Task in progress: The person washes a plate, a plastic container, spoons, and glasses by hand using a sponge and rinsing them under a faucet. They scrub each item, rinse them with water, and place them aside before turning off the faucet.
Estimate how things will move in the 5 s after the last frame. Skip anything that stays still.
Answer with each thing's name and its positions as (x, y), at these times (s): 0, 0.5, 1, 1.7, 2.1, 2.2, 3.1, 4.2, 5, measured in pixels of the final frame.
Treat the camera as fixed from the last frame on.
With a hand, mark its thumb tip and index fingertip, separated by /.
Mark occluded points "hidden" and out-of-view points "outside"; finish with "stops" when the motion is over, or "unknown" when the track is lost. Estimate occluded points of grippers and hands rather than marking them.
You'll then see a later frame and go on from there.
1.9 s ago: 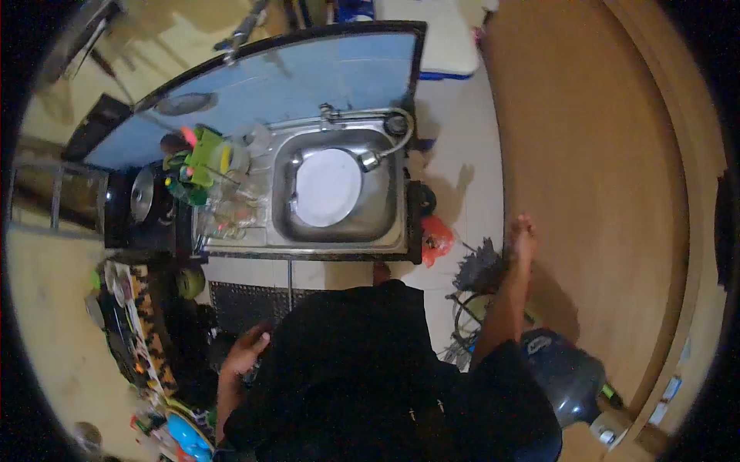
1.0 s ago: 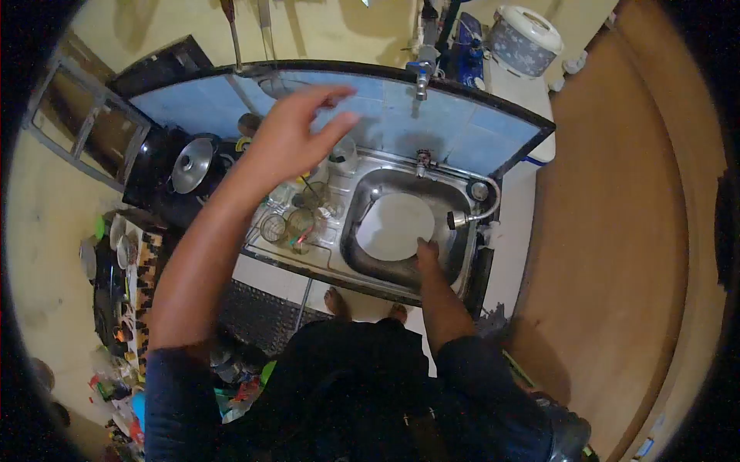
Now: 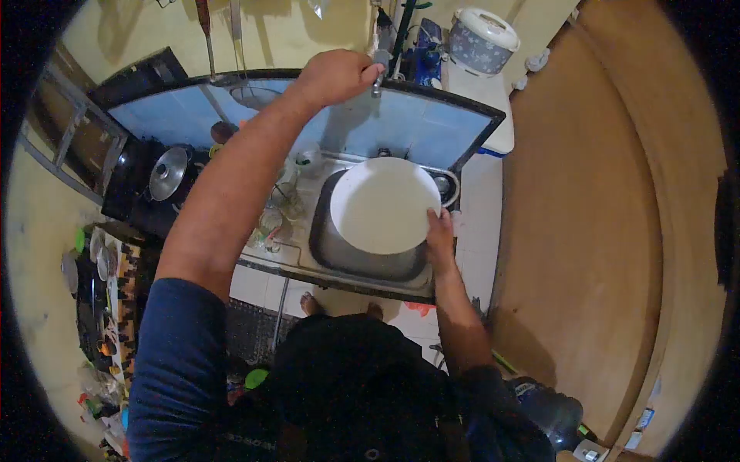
white round plate: (385, 206) (359, 195) (352, 216) (382, 211) (386, 203) (391, 203) (344, 194) (373, 196) (321, 245)
blue tap handle: (379, 59) (371, 69) stops
left hand: (382, 65)/(366, 68) (331, 213)/(326, 215) (341, 242)/(335, 222) (357, 202)/(349, 197) (405, 193)/(393, 173) (401, 197)/(389, 177) (328, 193)/(322, 197) (358, 191)/(357, 188) (313, 255)/(314, 242)
right hand: (430, 206)/(431, 200) (405, 188)/(400, 184) (342, 197)/(348, 177) (410, 185)/(409, 186) (414, 196)/(413, 191) (418, 195)/(417, 189) (358, 205)/(369, 187) (365, 78)/(364, 63) (280, 151)/(275, 144)

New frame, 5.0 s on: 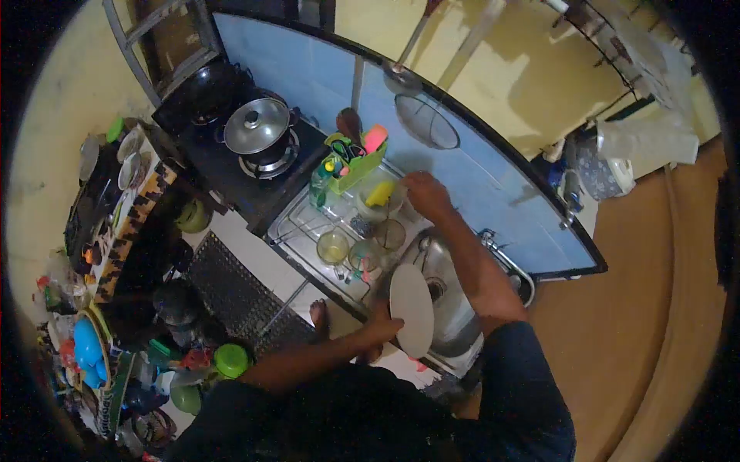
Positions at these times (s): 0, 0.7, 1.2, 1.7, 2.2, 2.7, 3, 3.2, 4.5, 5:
white round plate: (412, 310) (419, 309) (457, 316) (458, 310) (458, 305) (459, 308) (442, 295) (437, 307) (447, 289) (448, 294)
yellow and green sponge: (379, 193) (449, 212) (467, 289) (432, 309) (463, 295) (485, 278) (422, 316) (435, 299) (474, 344) (491, 381)
clear plastic container: hidden hidden hidden hidden hidden hidden hidden hidden (459, 327) (487, 350)
left hand: (402, 318)/(404, 302) (396, 321)/(397, 309) (429, 333)/(431, 317) (423, 328)/(428, 311) (427, 327)/(433, 313) (441, 298)/(438, 296) (419, 296)/(418, 294) (416, 306)/(412, 300) (440, 284)/(430, 277) (435, 287)/(433, 285)
right hand: (410, 187)/(407, 175) (452, 223)/(457, 211) (458, 290)/(474, 272) (427, 327)/(432, 309) (450, 306)/(459, 290) (479, 277)/(492, 265) (421, 323)/(428, 308) (430, 304)/(438, 290) (470, 339)/(465, 339) (482, 380)/(484, 376)

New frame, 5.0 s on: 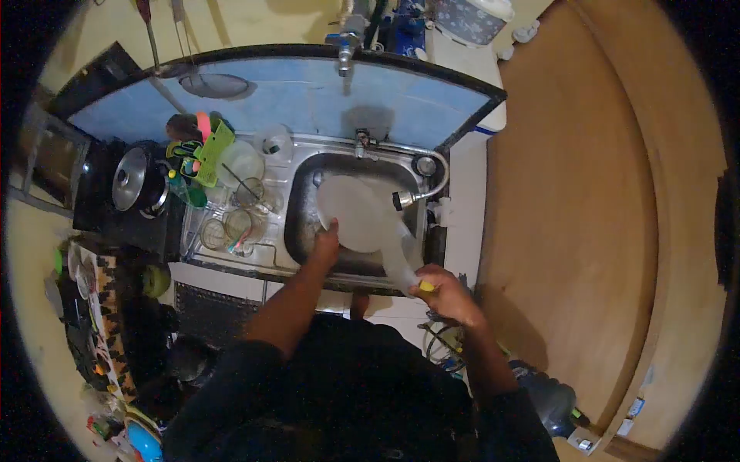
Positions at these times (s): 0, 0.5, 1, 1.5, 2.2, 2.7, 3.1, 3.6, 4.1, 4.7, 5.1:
yellow and green sponge: (427, 285) (384, 249) (346, 216) (312, 221) (301, 195) (316, 179) (336, 180) (362, 180) (388, 182) (393, 228) (395, 249)
clear plastic container: (399, 253) (362, 240) (345, 237) (304, 212) (324, 193) (326, 200) (322, 204) (324, 224) (349, 219) (334, 220) (360, 223)
left hand: (333, 215)/(336, 213) (329, 224)/(332, 234) (330, 257)/(324, 217) (296, 242)/(274, 202) (298, 234)/(285, 185) (304, 238)/(290, 191) (299, 238)/(287, 194) (296, 216)/(294, 207) (316, 232)/(318, 234) (339, 251)/(340, 240) (330, 232)/(330, 226)
right hand: (412, 289)/(415, 283) (374, 274)/(370, 267) (344, 222)/(350, 198) (318, 219)/(310, 199) (303, 189)/(305, 172) (327, 179)/(325, 163) (332, 178)/(332, 159) (309, 268)/(306, 257) (373, 179)/(374, 169) (356, 192)/(335, 195) (384, 229)/(388, 219)

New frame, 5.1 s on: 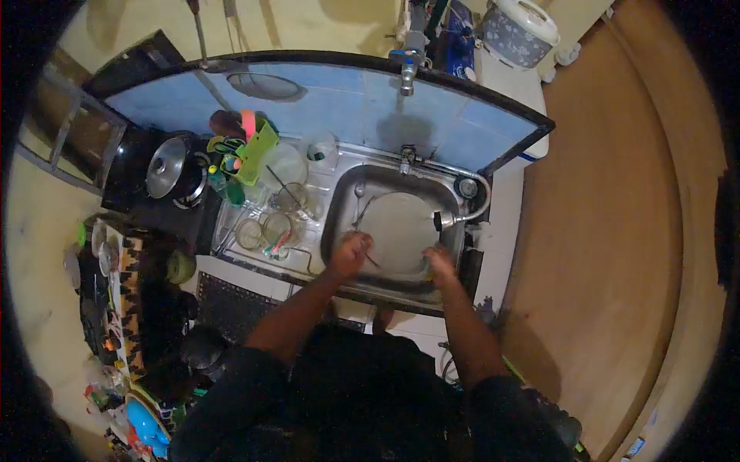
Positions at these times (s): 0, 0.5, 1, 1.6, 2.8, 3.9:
yellow and green sponge: (430, 268) (435, 268) (430, 303) (378, 251) (415, 231) (410, 232)
thin metal utensil: hidden hidden hidden (369, 236) (365, 261) (381, 248)
left hand: (369, 245)/(369, 239) (363, 220)/(359, 213) (364, 231)/(360, 229) (370, 234)/(367, 234) (356, 267)/(362, 268) (362, 197)/(356, 197)
right hand: (421, 247)/(426, 237) (424, 264)/(437, 250) (421, 295)/(432, 281) (377, 250)/(379, 225) (398, 231)/(403, 216) (402, 231)/(407, 226)

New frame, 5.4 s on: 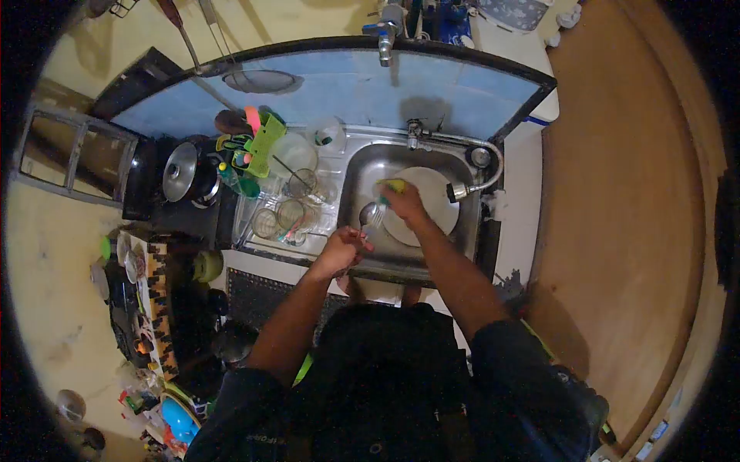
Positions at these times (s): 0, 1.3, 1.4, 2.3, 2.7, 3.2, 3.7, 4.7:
yellow and green sponge: (392, 188) (385, 232) (376, 238) (377, 230) (381, 188) (376, 188) (371, 225) (402, 261)
clear plastic container: (417, 211) (398, 197) (391, 202) (386, 207) (400, 203) (405, 199) (399, 196) (404, 207)
left hand: (363, 240)/(363, 233) (387, 198)/(377, 182) (375, 201)/(369, 191) (362, 220)/(353, 206) (383, 232)/(365, 205) (380, 228)/(355, 187) (375, 228)/(344, 184) (373, 206)/(359, 195)
right hand: (386, 184)/(388, 179) (378, 230)/(384, 218) (376, 238)/(376, 224) (387, 234)/(387, 228) (388, 192)/(388, 180) (382, 190)/(380, 172) (370, 231)/(367, 213) (411, 260)/(401, 249)

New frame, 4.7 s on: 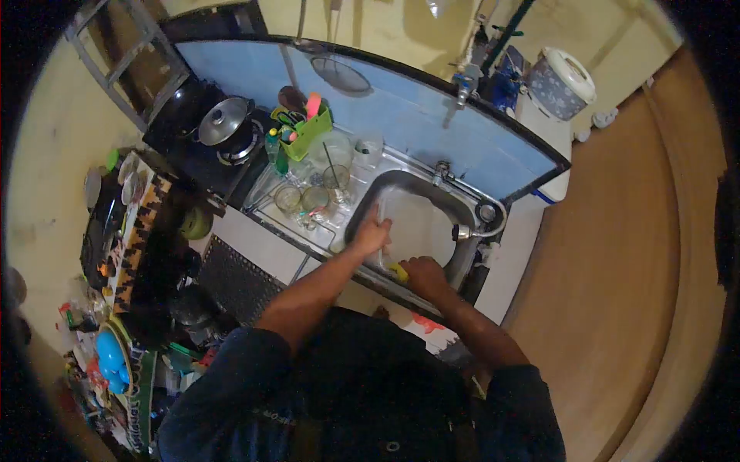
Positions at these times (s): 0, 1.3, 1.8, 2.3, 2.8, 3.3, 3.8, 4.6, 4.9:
yellow and green sponge: (399, 273) (403, 216) (392, 227) (351, 130) (318, 155) (341, 123) (382, 197) (385, 207) (369, 179)
pink and teal plastic spoons: (316, 214) (318, 190) (372, 255) (296, 224) (243, 208) (288, 188) (368, 228) (357, 234) (301, 173)
left hand: (392, 217)/(381, 206) (289, 197)/(288, 199) (373, 262)/(375, 267) (283, 248)/(292, 239) (233, 221)/(242, 214) (285, 198)/(290, 194) (371, 235)/(367, 233) (350, 252)/(346, 249) (291, 193)/(289, 194)
right hand: (407, 275)/(402, 262) (401, 211)/(404, 201) (376, 225)/(383, 222) (350, 129)/(353, 123) (321, 160)/(314, 149) (335, 126)/(341, 123) (380, 202)/(387, 189) (375, 209)/(378, 207) (360, 179)/(370, 169)

